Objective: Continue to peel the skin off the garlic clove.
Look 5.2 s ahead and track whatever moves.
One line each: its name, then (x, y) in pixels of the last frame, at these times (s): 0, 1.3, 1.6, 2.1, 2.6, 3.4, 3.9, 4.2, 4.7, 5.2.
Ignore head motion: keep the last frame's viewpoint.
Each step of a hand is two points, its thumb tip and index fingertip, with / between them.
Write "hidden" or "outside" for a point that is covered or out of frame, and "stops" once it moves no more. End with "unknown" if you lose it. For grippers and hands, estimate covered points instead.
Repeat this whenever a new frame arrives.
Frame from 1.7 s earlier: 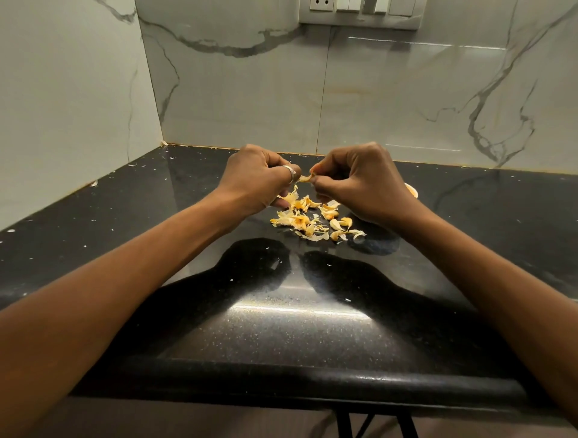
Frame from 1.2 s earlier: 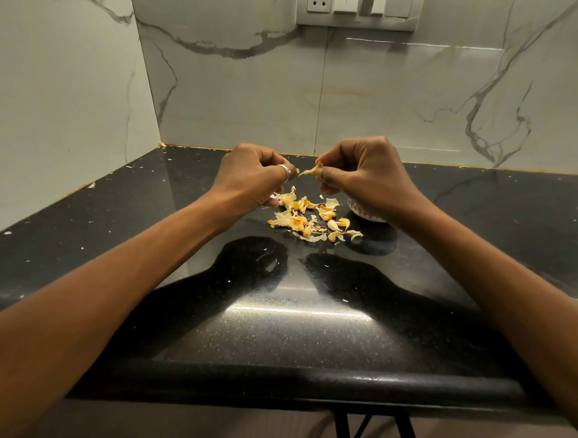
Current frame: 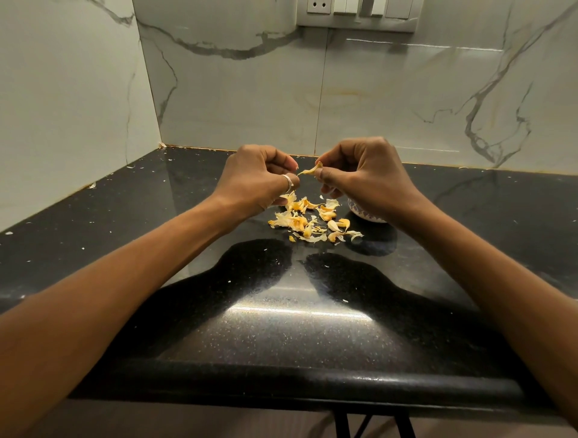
left hand: (297, 180)/(296, 170) (306, 170)/(305, 171) (303, 172)/(304, 171) (306, 173)/(306, 178) (302, 182)/(306, 185) (298, 176)/(305, 184) (295, 170)/(301, 181) (293, 171)/(297, 183) (297, 182)/(302, 183) (308, 173)/(307, 175)
right hand: (318, 171)/(319, 168) (316, 178)/(314, 173) (309, 180)/(302, 168) (310, 182)/(308, 143) (310, 188)/(304, 160) (307, 183)/(307, 165) (315, 176)/(314, 158) (328, 162)/(328, 145) (328, 167)/(323, 157) (320, 168)/(316, 162)

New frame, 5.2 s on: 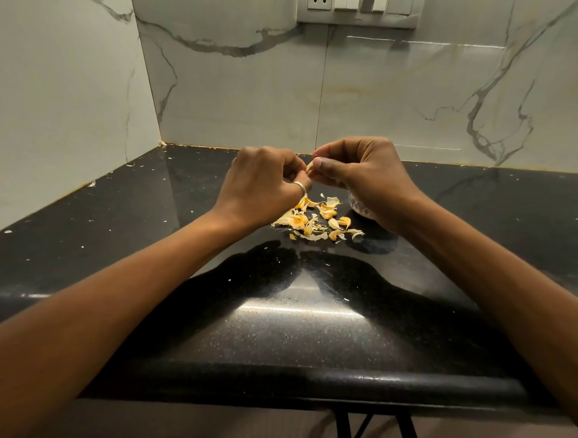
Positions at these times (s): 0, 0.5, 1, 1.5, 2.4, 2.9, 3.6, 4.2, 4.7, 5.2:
small garlic clove: (311, 166) (310, 166) (310, 167) (310, 164) (310, 174) (315, 170) (309, 144) (310, 147) (313, 156) (315, 165)
left hand: (309, 171)/(307, 173) (301, 170)/(303, 178) (309, 181)/(306, 170) (304, 168)/(305, 164) (309, 175)/(306, 168) (309, 177)/(310, 168) (306, 151)/(310, 147) (305, 153)/(311, 154) (306, 163)/(314, 164) (294, 139)/(310, 164)
right hand: (321, 166)/(317, 159) (322, 169)/(316, 161) (318, 170)/(314, 154) (320, 168)/(314, 160) (316, 171)/(311, 173) (318, 168)/(317, 174) (323, 164)/(317, 176) (321, 167)/(316, 176) (318, 162)/(316, 157) (324, 160)/(322, 164)

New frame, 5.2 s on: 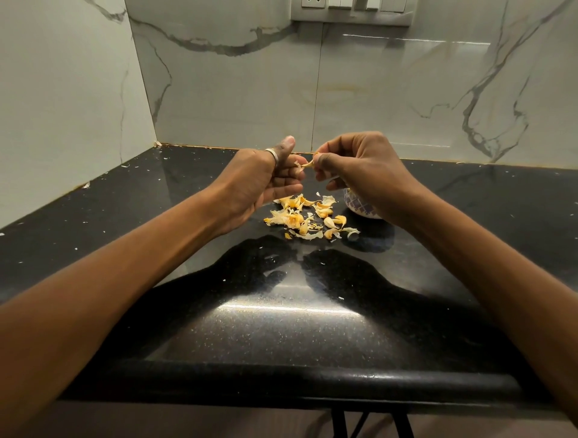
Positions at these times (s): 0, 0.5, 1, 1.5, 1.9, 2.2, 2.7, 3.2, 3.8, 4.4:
small garlic clove: (310, 163) (316, 165) (312, 172) (310, 167) (311, 163) (311, 164) (304, 171) stops
left hand: (288, 138)/(304, 163) (297, 159)/(302, 169) (303, 169)/(301, 170) (300, 169)/(305, 174) (291, 158)/(296, 162) (295, 160)/(294, 168) (294, 166)/(297, 169) (295, 168)/(299, 170) (294, 163)/(299, 170) (292, 168)/(298, 175)
right hand: (318, 159)/(316, 163) (324, 159)/(322, 165) (320, 166)/(316, 174) (319, 168)/(311, 167) (320, 165)/(311, 161) (320, 165)/(312, 161) (310, 170)/(307, 167) (309, 171)/(304, 167) (311, 169)/(304, 164) (311, 173)/(301, 169)

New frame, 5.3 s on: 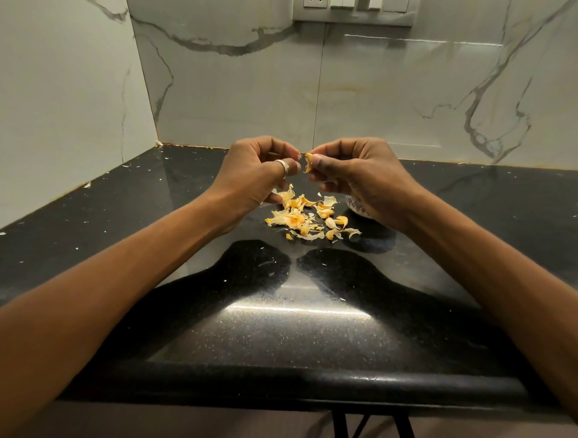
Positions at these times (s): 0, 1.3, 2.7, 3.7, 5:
left hand: (294, 164)/(297, 161) (303, 164)/(300, 169) (306, 165)/(297, 171) (304, 160)/(302, 160) (292, 160)/(296, 170)
right hand: (318, 163)/(312, 163) (309, 173)/(305, 169) (313, 164)/(309, 166) (316, 166)/(309, 160) (317, 171)/(306, 160)

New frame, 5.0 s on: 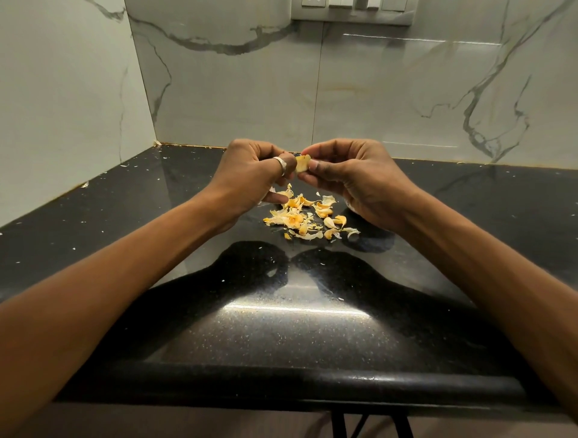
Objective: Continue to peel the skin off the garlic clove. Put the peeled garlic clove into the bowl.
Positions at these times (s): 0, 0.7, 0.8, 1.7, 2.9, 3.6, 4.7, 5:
white papery garlic skin: hidden hidden hidden (312, 237) (312, 237) (312, 237) (306, 234) (304, 226)
left hand: (290, 159)/(294, 169) (283, 152)/(290, 173) (287, 153)/(289, 175) (303, 184)/(282, 181) (282, 173)/(291, 173) (297, 181)/(299, 172) (285, 174)/(298, 178) (291, 180)/(300, 178)
right hand: (315, 171)/(305, 160) (322, 166)/(310, 152) (321, 167)/(310, 154) (352, 156)/(347, 150) (321, 219)/(319, 216) (320, 189)/(312, 186) (302, 231)/(296, 223) (303, 221)/(295, 216)

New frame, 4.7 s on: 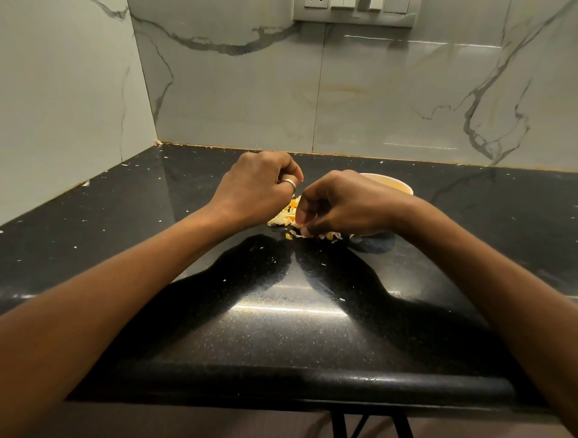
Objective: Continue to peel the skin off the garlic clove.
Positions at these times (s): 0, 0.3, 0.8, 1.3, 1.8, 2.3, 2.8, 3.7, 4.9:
pale unpeeled garlic clove: hidden hidden (329, 227) (329, 227) (329, 227) (323, 225) (316, 174) (308, 174) (310, 176)
white papery garlic skin: (307, 234) (305, 227) (304, 237) (302, 249) stops
left hand: (286, 174)/(299, 178) (293, 180)/(302, 179) (306, 195)/(311, 178) (300, 186)/(301, 173) (300, 184)/(302, 172) (300, 186)/(304, 178) (314, 186)/(315, 183) (308, 185)/(307, 173) (307, 184)/(309, 176)
right hand: (303, 231)/(298, 223) (304, 221)/(296, 216) (310, 181)/(308, 183) (318, 212)/(313, 210) (326, 221)/(317, 216) (324, 219)/(313, 218) (325, 176)/(314, 166) (312, 173)/(312, 170) (315, 170)/(315, 180)

